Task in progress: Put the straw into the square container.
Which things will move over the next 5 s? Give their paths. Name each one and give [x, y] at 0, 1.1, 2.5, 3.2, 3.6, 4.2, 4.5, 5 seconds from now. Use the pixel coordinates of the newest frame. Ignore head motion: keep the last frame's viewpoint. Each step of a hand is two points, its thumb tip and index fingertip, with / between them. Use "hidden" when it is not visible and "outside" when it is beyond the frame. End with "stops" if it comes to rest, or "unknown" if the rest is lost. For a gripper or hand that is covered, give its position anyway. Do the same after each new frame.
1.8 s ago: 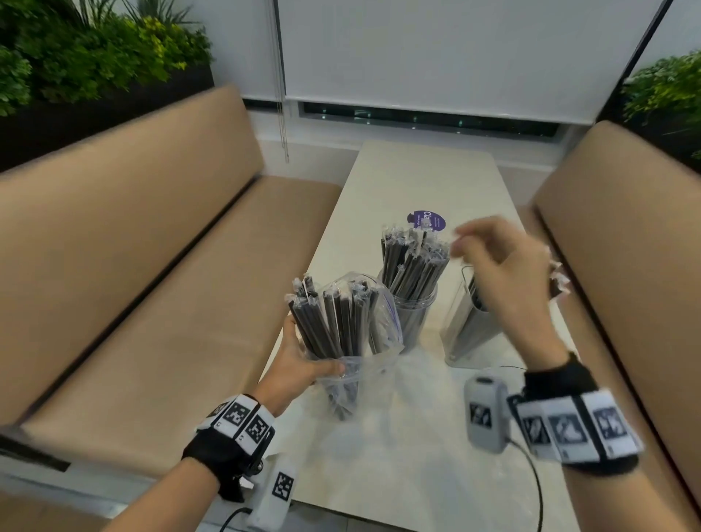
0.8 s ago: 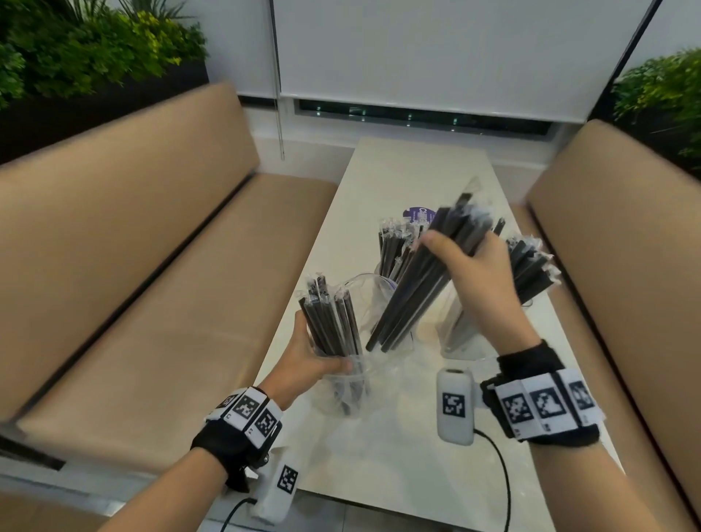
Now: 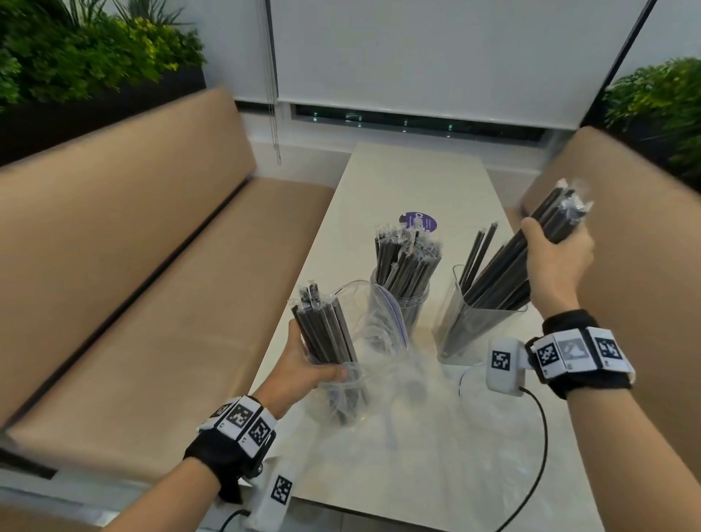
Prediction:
bundle of wrapped black straws: [515, 263] [492, 287] hidden hidden hidden hidden hidden hidden
bundle of wrapped black straws: [330, 346] [324, 348] [350, 337] [573, 211] [556, 216] [494, 283] hidden hidden
clear plastic zip bag: [367, 356] [363, 357] [364, 377] [407, 436] stops
left hand: [349, 378]/[324, 322] [340, 381]/[316, 325] [360, 383]/[345, 323] [373, 360]/[367, 366] [382, 363]/[370, 328] unknown
right hand: [530, 218]/[538, 213] [485, 266]/[528, 224] [321, 327]/[341, 313] [574, 154]/[611, 147] [562, 165]/[621, 162] unknown

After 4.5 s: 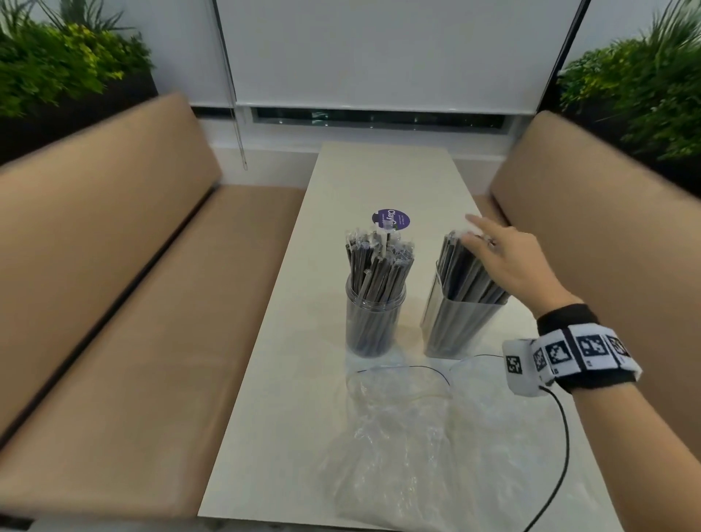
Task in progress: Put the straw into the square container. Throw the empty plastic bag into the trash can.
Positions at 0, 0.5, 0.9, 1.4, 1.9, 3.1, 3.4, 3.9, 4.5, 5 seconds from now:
clear plastic zip bag: [394, 444] [394, 444] [394, 444] [394, 444] [394, 444] [394, 444] [375, 472] [379, 420] [311, 410] [89, 417]
clear plastic zip bag: [506, 433] [506, 433] [506, 433] [506, 433] [596, 374] [389, 443] [392, 470] [381, 413] [314, 401] [109, 415]

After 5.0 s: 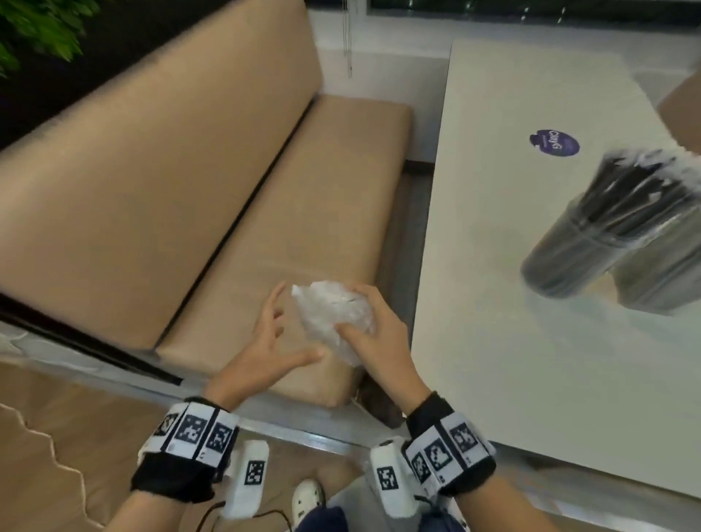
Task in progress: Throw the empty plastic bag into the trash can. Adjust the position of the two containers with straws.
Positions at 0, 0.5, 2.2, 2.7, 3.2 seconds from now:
round clear container of straws: [586, 241] [586, 241] [586, 241] [590, 241] [569, 179]
square clear container: [663, 269] [663, 269] [663, 269] [663, 274] [627, 206]

